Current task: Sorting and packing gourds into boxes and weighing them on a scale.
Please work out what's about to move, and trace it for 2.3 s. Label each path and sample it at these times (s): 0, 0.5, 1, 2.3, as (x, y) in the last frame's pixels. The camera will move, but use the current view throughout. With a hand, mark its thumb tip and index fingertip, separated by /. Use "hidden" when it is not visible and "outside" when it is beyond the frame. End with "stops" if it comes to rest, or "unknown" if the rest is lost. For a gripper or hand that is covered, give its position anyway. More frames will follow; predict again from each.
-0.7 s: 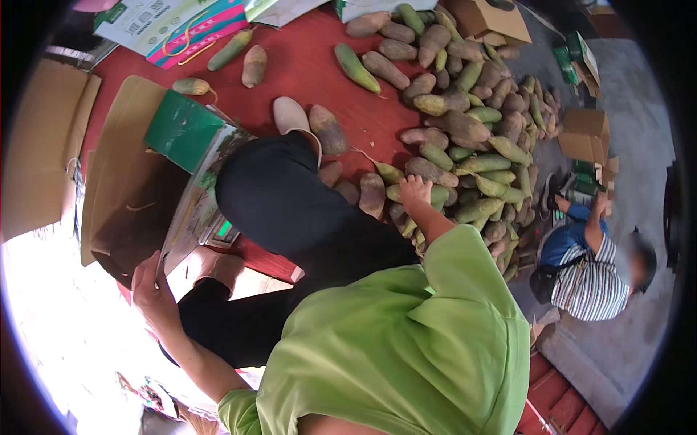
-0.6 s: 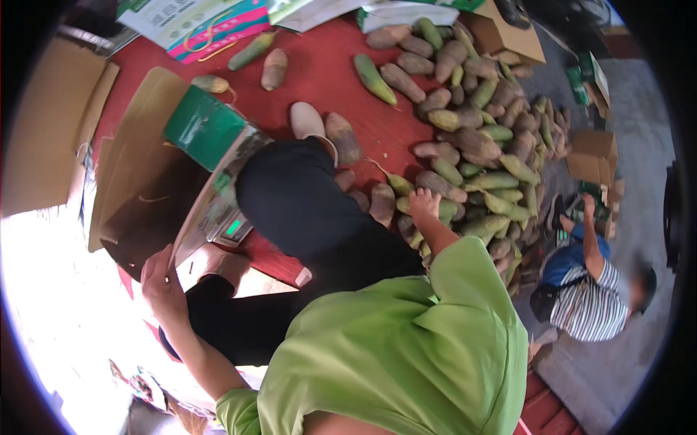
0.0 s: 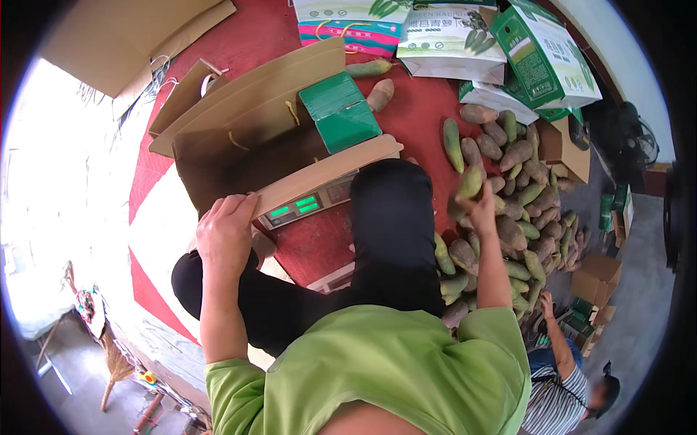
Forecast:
pale green gourd: (468, 185) (262, 103) (289, 156) hidden
right hand: (459, 200)/(476, 177) (280, 136)/(265, 77) (315, 164)/(295, 143) (446, 235)/(452, 228)

